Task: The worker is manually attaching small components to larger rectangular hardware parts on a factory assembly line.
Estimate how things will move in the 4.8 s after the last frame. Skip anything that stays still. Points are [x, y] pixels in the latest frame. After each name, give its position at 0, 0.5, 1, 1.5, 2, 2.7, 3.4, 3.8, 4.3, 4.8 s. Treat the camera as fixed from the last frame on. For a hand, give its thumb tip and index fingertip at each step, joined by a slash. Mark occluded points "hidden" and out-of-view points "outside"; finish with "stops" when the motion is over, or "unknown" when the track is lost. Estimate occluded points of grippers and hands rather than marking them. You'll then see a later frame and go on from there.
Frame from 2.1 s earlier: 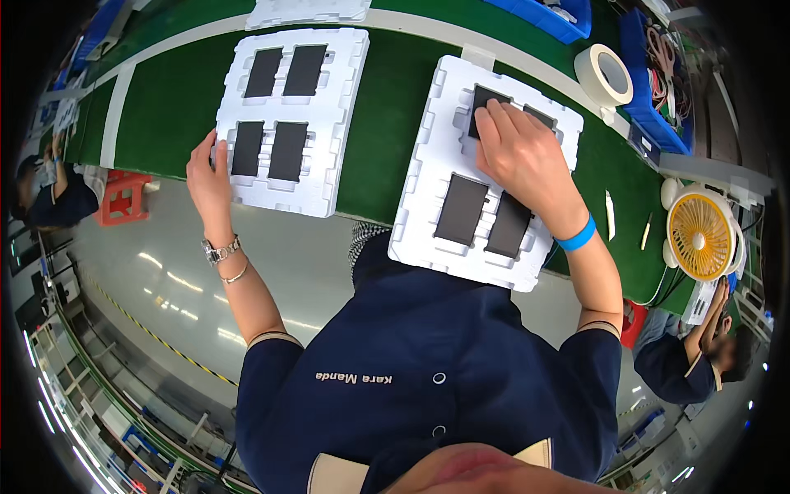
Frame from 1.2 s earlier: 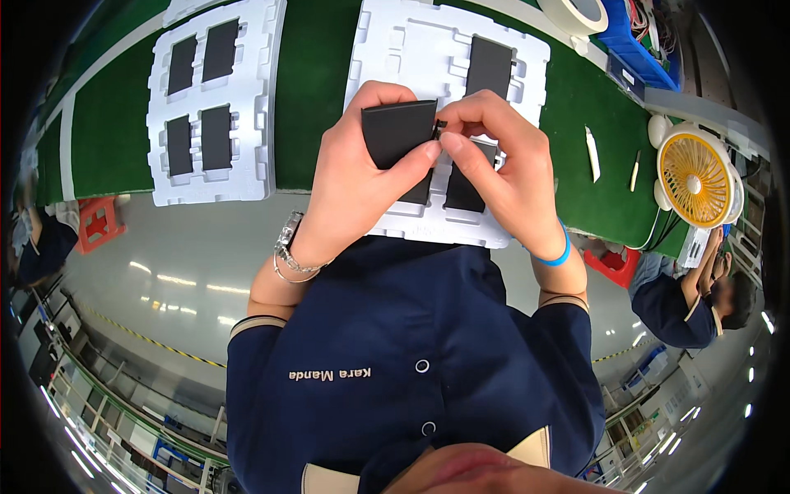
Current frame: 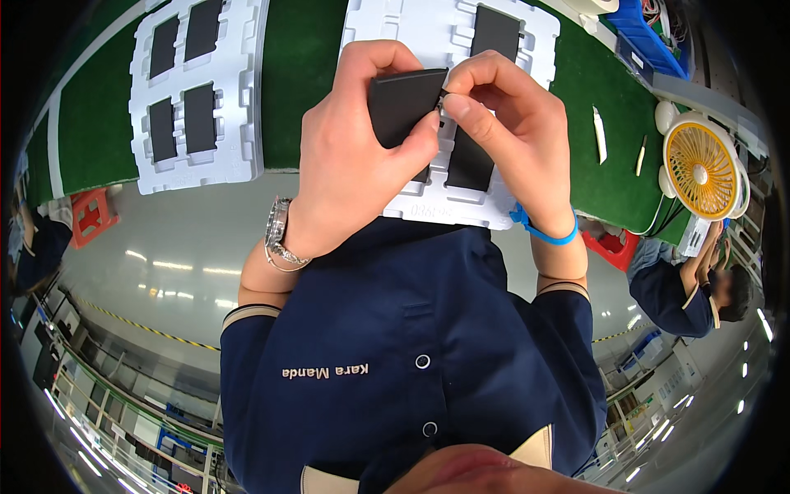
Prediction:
black rectangular battery: [404, 105] [404, 109] [413, 126] [431, 146] [435, 135] [420, 31] [426, 28] stops
black rectangular battery: [496, 36] [496, 36] [496, 36] [496, 36] [496, 36] [499, 44] [452, 75] [455, 87] [456, 95] [450, 99]
left hand: [430, 117]/[404, 69] [439, 138]/[424, 81] [423, 81]/[431, 91] [457, 137]/[457, 123] [448, 88]/[461, 107] [421, 12]/outside [482, 83]/[457, 25] [473, 104]/[452, 42] [472, 114]/[455, 53] [476, 126]/[463, 68]
right hand: [452, 104]/[455, 96] [458, 108]/[442, 109] [447, 121]/[442, 128] [459, 160]/[463, 168] [466, 129]/[462, 146] [507, 65]/[501, 33] [524, 99]/[533, 71] [497, 96]/[501, 86] [495, 105]/[500, 97] [502, 103]/[490, 107]

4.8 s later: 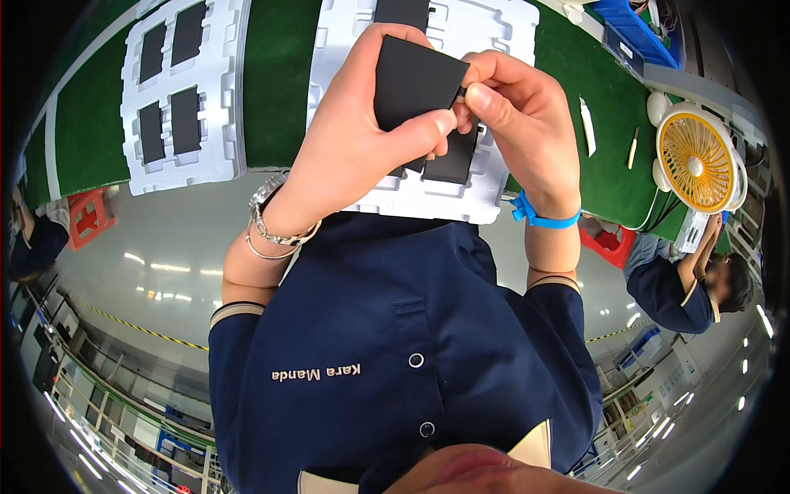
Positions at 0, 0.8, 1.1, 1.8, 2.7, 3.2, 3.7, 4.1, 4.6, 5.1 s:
black rectangular battery: [416, 89] [468, 34] stops
black rectangular battery: [397, 170] [397, 170] [397, 170] [369, 94] [393, 101] [384, 97] [391, 104] [382, 109] [396, 111] [389, 117]
left hand: [443, 115]/[430, 58] [388, 41]/[396, 13] [383, 45]/[388, 17] [362, 66]/[407, 73] [419, 112]/[403, 76] [414, 110]/[391, 66] [422, 137]/[416, 95] [404, 89]/[414, 86] [415, 108]/[410, 85] [393, 85]/[413, 79]
right hand: [469, 89]/[458, 95] [519, 15]/[515, 1] [474, 79]/[473, 37] [407, 140]/[397, 123] [443, 101]/[447, 96] [437, 95]/[442, 90] [444, 105]/[436, 105] [442, 107]/[433, 103] [434, 122]/[448, 119] [424, 122]/[428, 120]

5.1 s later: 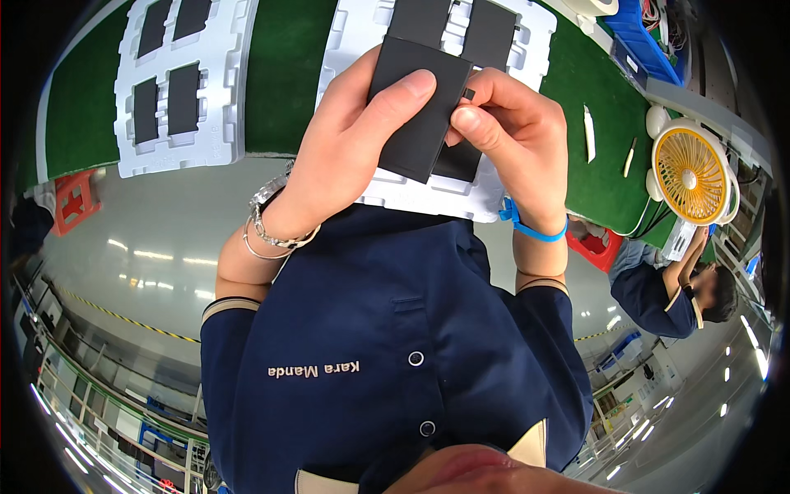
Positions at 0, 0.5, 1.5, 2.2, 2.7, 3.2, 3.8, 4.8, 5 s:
black rectangular battery: [416, 109] [416, 111] [379, 90] stops
black rectangular battery: [459, 154] [459, 154] [415, 100] [435, 105] [440, 107] [444, 114] [432, 102] [423, 129] [440, 144]
left hand: [423, 76]/[439, 73] [395, 59]/[419, 55] [448, 90]/[446, 50] [452, 119]/[441, 61] [455, 122]/[445, 64] [453, 125]/[449, 70] [453, 121]/[436, 61] [444, 94]/[440, 79] [448, 129]/[439, 94]
right hand: [448, 117]/[449, 116] [485, 108]/[479, 113] [485, 134]/[487, 106] [475, 113]/[481, 110] [480, 113]/[482, 109] [479, 116]/[485, 113] [480, 109]/[475, 102] [459, 131]/[453, 122] [467, 134]/[460, 95]

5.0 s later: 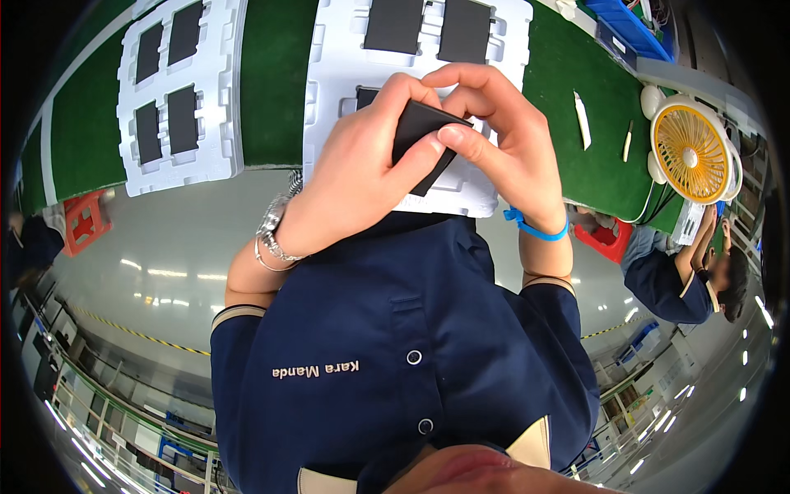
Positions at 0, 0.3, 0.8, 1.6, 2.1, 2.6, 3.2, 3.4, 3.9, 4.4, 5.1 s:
black rectangular battery: [394, 23] [394, 23] [394, 23] [143, 48] stops
black rectangular battery: [464, 32] [464, 32] [464, 32] [185, 23] stops
black rectangular battery: [368, 99] [368, 99] [368, 99] [144, 132] stops
black rectangular battery: [427, 143] [453, 130] [449, 139] [184, 112] [179, 116] stops
white plastic tray: [418, 77] [418, 77] [429, 79] [168, 77] stops
black rectangular battery: hidden hidden hidden [390, 16] [389, 16] outside [370, 98] [375, 100] [397, 109] [386, 101] [372, 47]
left hand: [430, 127]/[419, 94] [321, 101]/[298, 67] [321, 103]/[303, 71] [114, 132]/[115, 115] [122, 137]/[121, 128] [201, 105]/[230, 89] [407, 109]/[390, 81] [409, 109]/[386, 76] [415, 113]/[401, 80] [414, 112]/[391, 76] [375, 21]/[370, 14]
right hand: [447, 130]/[438, 92] [480, 115]/[472, 94] [475, 118]/[463, 101] [466, 57]/[457, 43] [395, 45]/[392, 11] [440, 25]/[446, 19] [424, 99]/[427, 88] [424, 98]/[425, 90] [435, 102]/[442, 101] [430, 92]/[428, 89] [459, 60]/[463, 12]

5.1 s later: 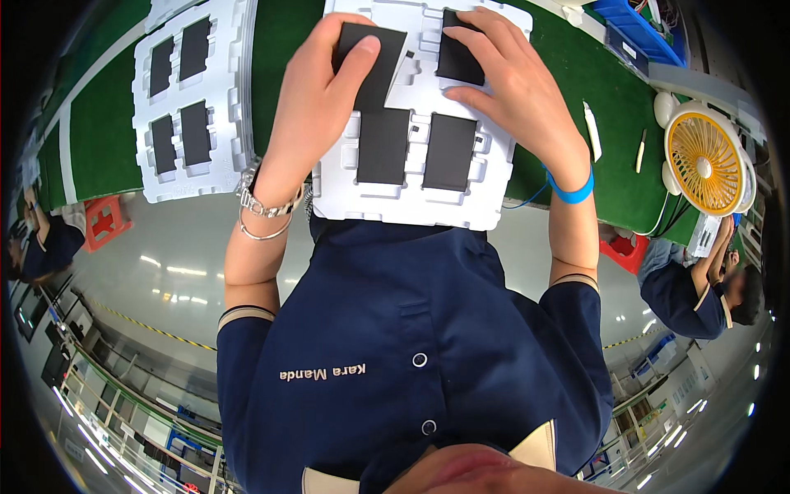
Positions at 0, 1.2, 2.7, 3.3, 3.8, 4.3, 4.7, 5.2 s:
black rectangular battery: [369, 68] [408, 80] [390, 33] stops
black rectangular battery: [463, 47] [463, 47] [464, 47] [393, 69] [402, 84] [416, 95] [408, 89] [403, 93]
left hand: [370, 42]/[366, 34] [412, 43]/[405, 27] [391, 5]/outside [394, 39]/[433, 44] [433, 102]/[413, 60] [439, 109]/[416, 63] [435, 109]/[413, 60] [445, 108]/[431, 77]
right hand: [457, 75]/[457, 27] [453, 69]/[450, 76] [477, 73]/[472, 22] [434, 100]/[438, 71] [451, 85]/[447, 73] [451, 89]/[454, 84] [453, 84]/[452, 79] [466, 71]/[445, 71]

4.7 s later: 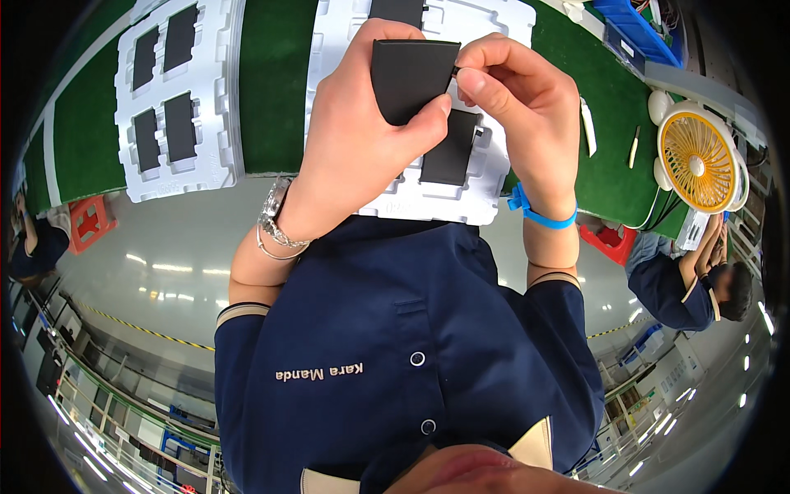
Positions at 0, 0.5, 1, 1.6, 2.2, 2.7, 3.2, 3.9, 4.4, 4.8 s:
black rectangular battery: [411, 80] [407, 83] [488, 30] [464, 30] stops
black rectangular battery: [384, 144] [384, 144] [384, 144] [384, 144] [352, 96] [382, 98] [385, 108] [376, 94] [386, 101] [392, 103]
left hand: [439, 102]/[417, 50] [452, 101]/[438, 69] [408, 89]/[388, 43] [344, 88]/[336, 57] [349, 68]/[379, 60] [405, 105]/[386, 66] [401, 103]/[394, 83] [409, 102]/[385, 63] [412, 106]/[385, 62] [416, 109]/[388, 64]
right hand: [460, 76]/[459, 71] [475, 64]/[452, 63] [508, 16]/outside [411, 148]/[399, 80] [415, 139]/[412, 121] [432, 98]/[431, 84] [425, 108]/[434, 108] [427, 92]/[424, 87] [431, 94]/[430, 89] [435, 95]/[442, 97]

